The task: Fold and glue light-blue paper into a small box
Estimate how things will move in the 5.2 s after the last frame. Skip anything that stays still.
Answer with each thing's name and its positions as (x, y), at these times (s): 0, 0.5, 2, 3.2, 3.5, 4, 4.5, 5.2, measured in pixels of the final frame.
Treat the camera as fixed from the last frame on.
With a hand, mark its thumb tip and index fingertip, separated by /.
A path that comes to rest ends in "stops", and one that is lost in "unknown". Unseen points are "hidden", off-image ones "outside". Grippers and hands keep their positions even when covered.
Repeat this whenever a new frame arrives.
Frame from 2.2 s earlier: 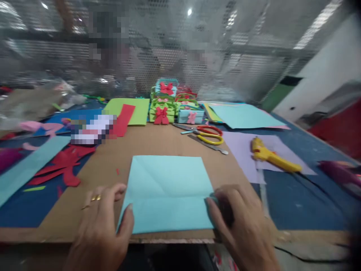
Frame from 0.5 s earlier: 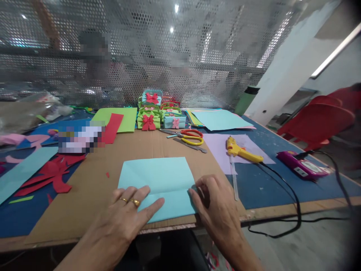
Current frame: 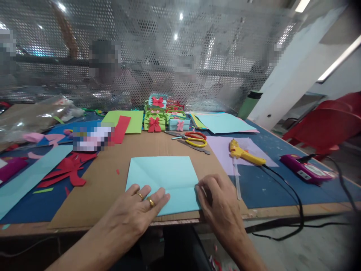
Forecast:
light-blue folded paper sheet: (163, 185) (163, 186) (163, 185) (163, 183) (162, 183) (162, 184) (163, 179) (162, 173)
left hand: (150, 203)/(168, 196) (155, 207)/(174, 200) (149, 209)/(165, 198) (129, 239)/(140, 220) (111, 243)/(126, 222) (165, 234)/(166, 212) (128, 219)/(135, 206) (149, 215)/(150, 201)
right hand: (201, 186)/(200, 190) (203, 186)/(201, 189) (185, 221)/(175, 200) (190, 217)/(176, 200) (186, 217)/(175, 199) (189, 217)/(175, 200) (177, 226)/(174, 195) (174, 217)/(173, 187)

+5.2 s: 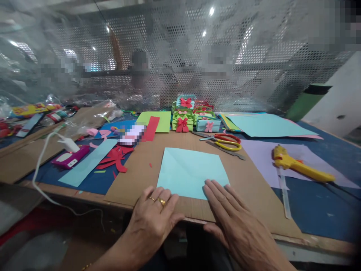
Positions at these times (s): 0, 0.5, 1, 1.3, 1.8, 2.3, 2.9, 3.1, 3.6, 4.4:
left hand: (180, 210)/(180, 197) (180, 188)/(165, 196) (171, 193)/(159, 194) (158, 191)/(147, 192) (163, 183)/(165, 184) (173, 190)/(176, 189) stops
right hand: (204, 220)/(203, 189) (204, 219)/(204, 190) (205, 220)/(204, 189) (204, 219)/(204, 189) (203, 220)/(203, 189) (203, 193)/(207, 198) (183, 198)/(193, 207) (192, 200)/(200, 210) (219, 207)/(228, 216) (214, 216)/(204, 195)

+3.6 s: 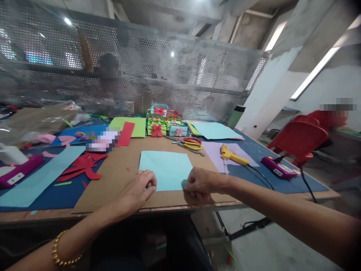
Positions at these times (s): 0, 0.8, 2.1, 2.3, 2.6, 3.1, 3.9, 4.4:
light-blue folded paper sheet: (166, 170) (168, 168) (169, 170) (168, 171) (172, 172) (181, 178) (170, 181) (169, 178)
left hand: (152, 187)/(153, 190) (151, 186)/(154, 187) (151, 212)/(156, 189) (151, 211)/(156, 189) (160, 212)/(155, 182) (167, 207)/(172, 200) (138, 197)/(155, 195) (144, 187)/(141, 189)
right hand: (188, 192)/(194, 196) (185, 199)/(177, 184) (198, 210)/(189, 189) (201, 206)/(196, 186) (190, 210)/(185, 193) (197, 233)/(191, 190) (182, 215)/(177, 194) (200, 181)/(199, 187)

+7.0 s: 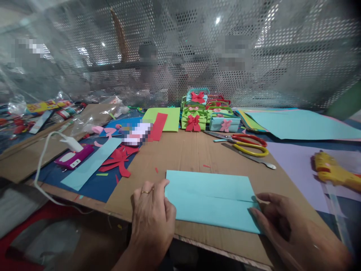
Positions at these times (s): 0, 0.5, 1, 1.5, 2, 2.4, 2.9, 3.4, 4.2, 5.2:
left hand: (160, 197)/(168, 183) (160, 197)/(169, 185) (168, 201)/(174, 207) (167, 204)/(173, 209) (164, 200)/(172, 210) (167, 202)/(173, 211) (172, 205)/(196, 194) (174, 206)/(195, 196) (174, 206)/(195, 196) (211, 249)/(207, 226)
right hand: (252, 209)/(256, 200) (252, 208)/(256, 199) (262, 211)/(258, 203) (261, 211)/(257, 204) (257, 208)/(256, 201) (259, 210)/(258, 204) (258, 210)/(257, 202) outside/(211, 224) outside/(277, 228) (218, 245)/(215, 208)

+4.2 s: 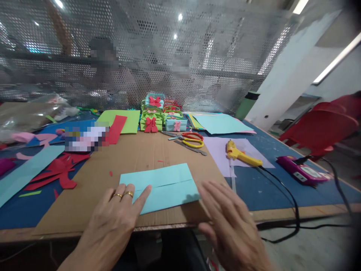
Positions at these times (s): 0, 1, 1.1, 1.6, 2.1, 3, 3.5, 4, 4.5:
left hand: (126, 201)/(148, 187) (158, 224)/(155, 207) (147, 226)/(146, 210) (120, 235)/(120, 224) (134, 231)/(134, 213) (156, 234)/(154, 199) (147, 226)/(153, 200) (149, 236)/(155, 189) (155, 196)/(142, 199)
right hand: (197, 221)/(197, 191) (168, 221)/(164, 192) (170, 219)/(164, 192) (171, 218)/(163, 192) (172, 216)/(164, 192) (158, 242)/(158, 201) (198, 223)/(190, 208) (176, 220)/(173, 192) (170, 224)/(167, 191)

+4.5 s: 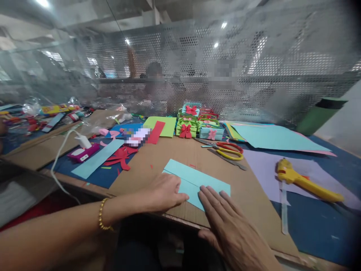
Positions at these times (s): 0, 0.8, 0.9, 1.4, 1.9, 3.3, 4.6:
left hand: (185, 196)/(174, 195) (155, 181)/(149, 180) (151, 177)/(147, 177) (181, 187)/(192, 182) (181, 188)/(192, 182) (179, 188)/(192, 183) (205, 216)/(202, 190)
right hand: (198, 227)/(198, 195) (199, 226)/(197, 194) (199, 227)/(197, 194) (201, 225)/(199, 196) (190, 213)/(189, 214) (229, 244)/(221, 234) (211, 192)/(210, 192)

